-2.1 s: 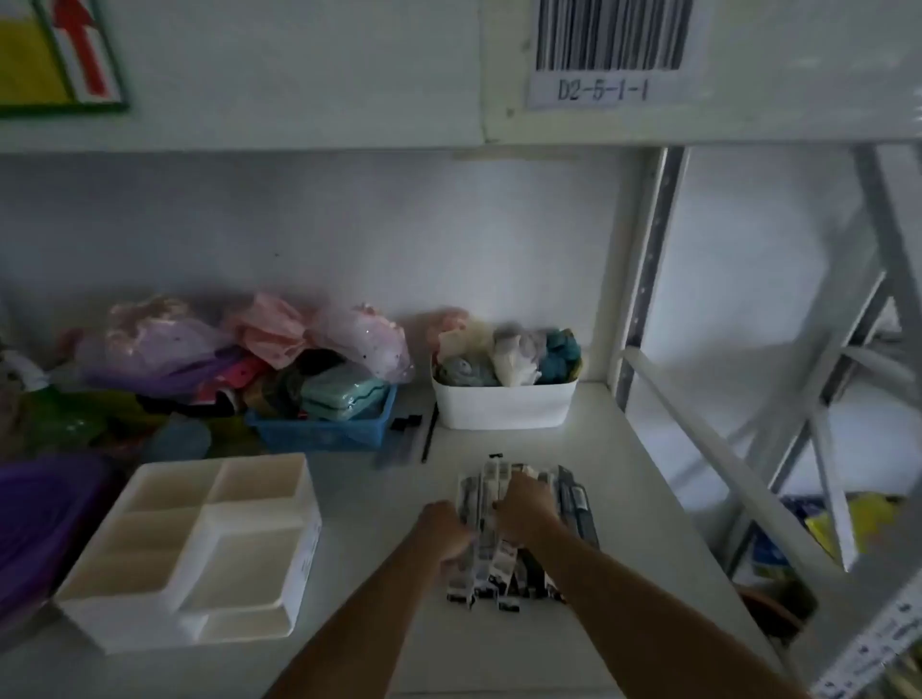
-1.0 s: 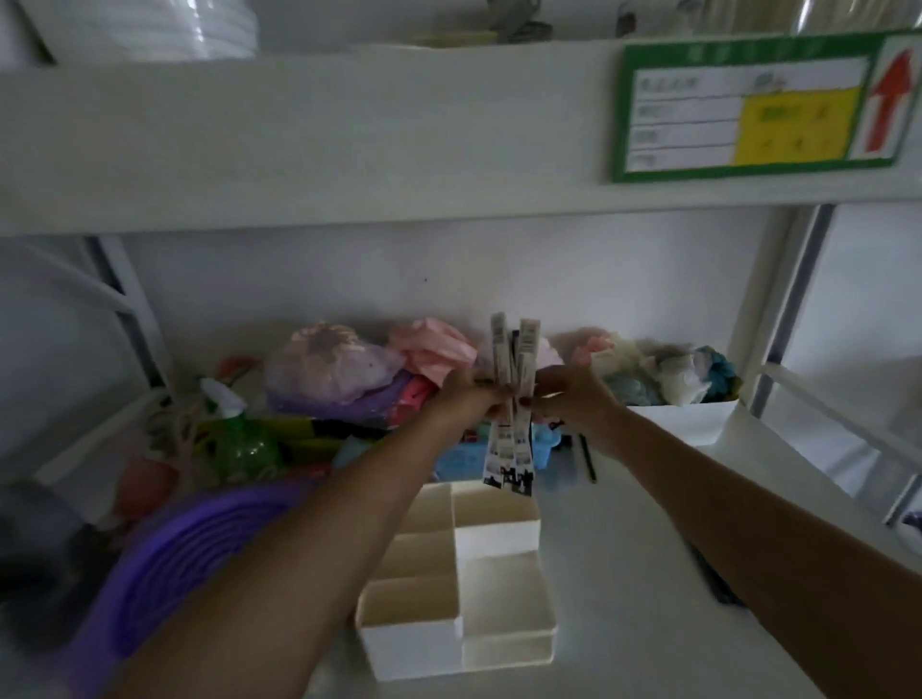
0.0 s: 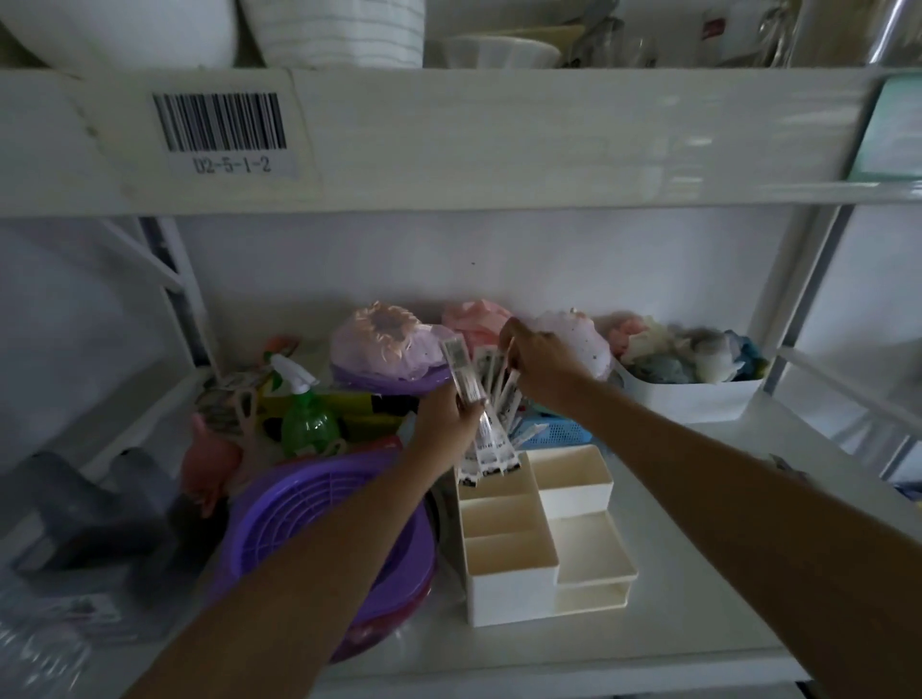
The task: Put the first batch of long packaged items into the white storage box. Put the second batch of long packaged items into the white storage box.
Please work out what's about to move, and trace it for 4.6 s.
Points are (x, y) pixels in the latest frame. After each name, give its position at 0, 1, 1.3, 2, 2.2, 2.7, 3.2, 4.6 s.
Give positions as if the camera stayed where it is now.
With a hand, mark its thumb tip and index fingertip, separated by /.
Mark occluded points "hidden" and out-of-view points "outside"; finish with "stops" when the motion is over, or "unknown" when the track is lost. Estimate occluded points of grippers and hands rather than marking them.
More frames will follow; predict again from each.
bunch of long white packets: (483, 411) (517, 456) (523, 453) (523, 453) (523, 453) (523, 453) hidden hidden
thin bunch of long dark packets: hidden hidden hidden (750, 511) (735, 498) (659, 411) (493, 449) (543, 458)
left hand: (483, 395)/(474, 407) (530, 416)/(513, 395) (650, 406)/(637, 395) (757, 515)/(723, 523) (747, 501)/(725, 504) (663, 430)/(654, 426) (487, 470)/(470, 454) (745, 487)/(699, 506)
right hand: (526, 363)/(504, 345) (552, 396)/(536, 400) (637, 403)/(627, 402) (774, 496)/(747, 495) (754, 486)/(739, 487) (657, 427)/(656, 430) (509, 427)/(503, 377) (782, 481)/(770, 495)

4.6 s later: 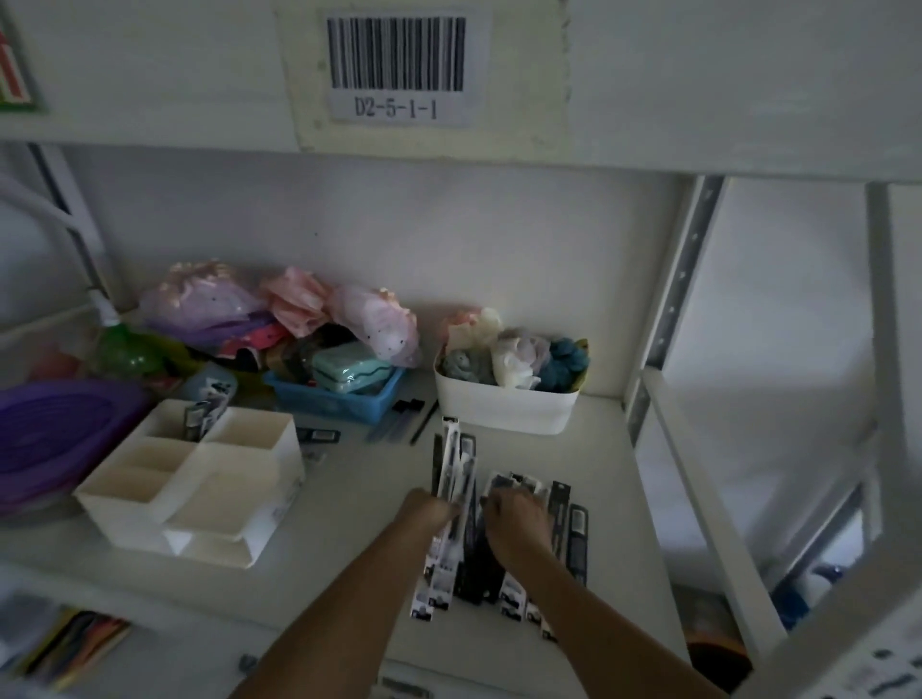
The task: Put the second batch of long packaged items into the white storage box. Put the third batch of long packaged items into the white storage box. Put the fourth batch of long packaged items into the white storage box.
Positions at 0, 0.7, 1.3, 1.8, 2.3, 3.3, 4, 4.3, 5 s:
bunch of long black-and-white packets: (448, 516) (114, 340) (159, 396) (171, 414) (171, 414) (171, 414) hidden hidden hidden
bunch of long black-and-white packets: hidden (457, 523) (457, 523) (457, 523) (479, 537) (476, 545) (211, 346) (170, 373) (176, 389)
left hand: (462, 494)/(427, 505) (171, 361)/(179, 348) (185, 392)/(199, 349) (203, 377)/(214, 318) (443, 532)/(442, 500) (464, 549)/(469, 540) (191, 358)/(210, 349) (152, 385)/(141, 388) (193, 383)/(203, 359)
right hand: (490, 496)/(488, 510) (172, 353)/(179, 344) (197, 379)/(231, 360) (170, 365)/(224, 335) (507, 528)/(521, 518) (501, 538)/(493, 519) (212, 363)/(208, 356) (185, 385)/(182, 376) (228, 392)/(253, 357)

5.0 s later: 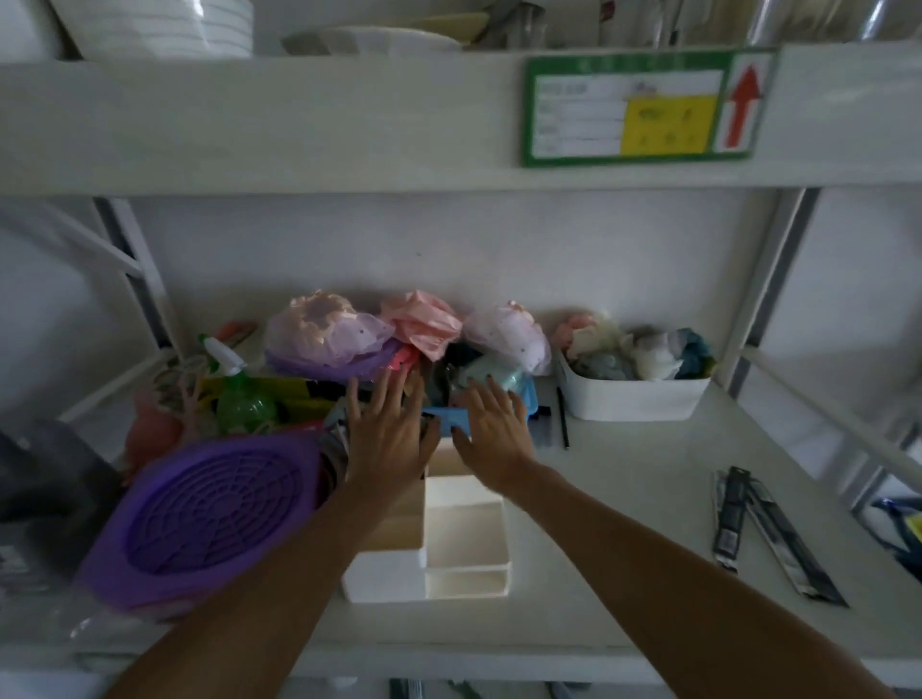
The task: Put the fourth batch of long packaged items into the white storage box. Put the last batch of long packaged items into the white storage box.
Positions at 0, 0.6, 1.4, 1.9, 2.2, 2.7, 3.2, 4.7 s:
bunch of long mostly black packets: (764, 529) (763, 529) (688, 496) (433, 348) (392, 399) (405, 434) (396, 442) (396, 442)
left hand: (435, 416)/(416, 391) (784, 547)/(722, 530) (727, 535)/(704, 531) (436, 355)/(428, 353) (389, 413)/(381, 407) (406, 402)/(398, 366) (401, 406)/(391, 397) (331, 442)/(331, 398)
right hand: (452, 421)/(457, 383) (811, 544)/(807, 539) (706, 521)/(720, 533) (437, 376)/(429, 370) (403, 415)/(395, 386) (406, 448)/(408, 419) (507, 450)/(504, 442) (432, 463)/(406, 412)

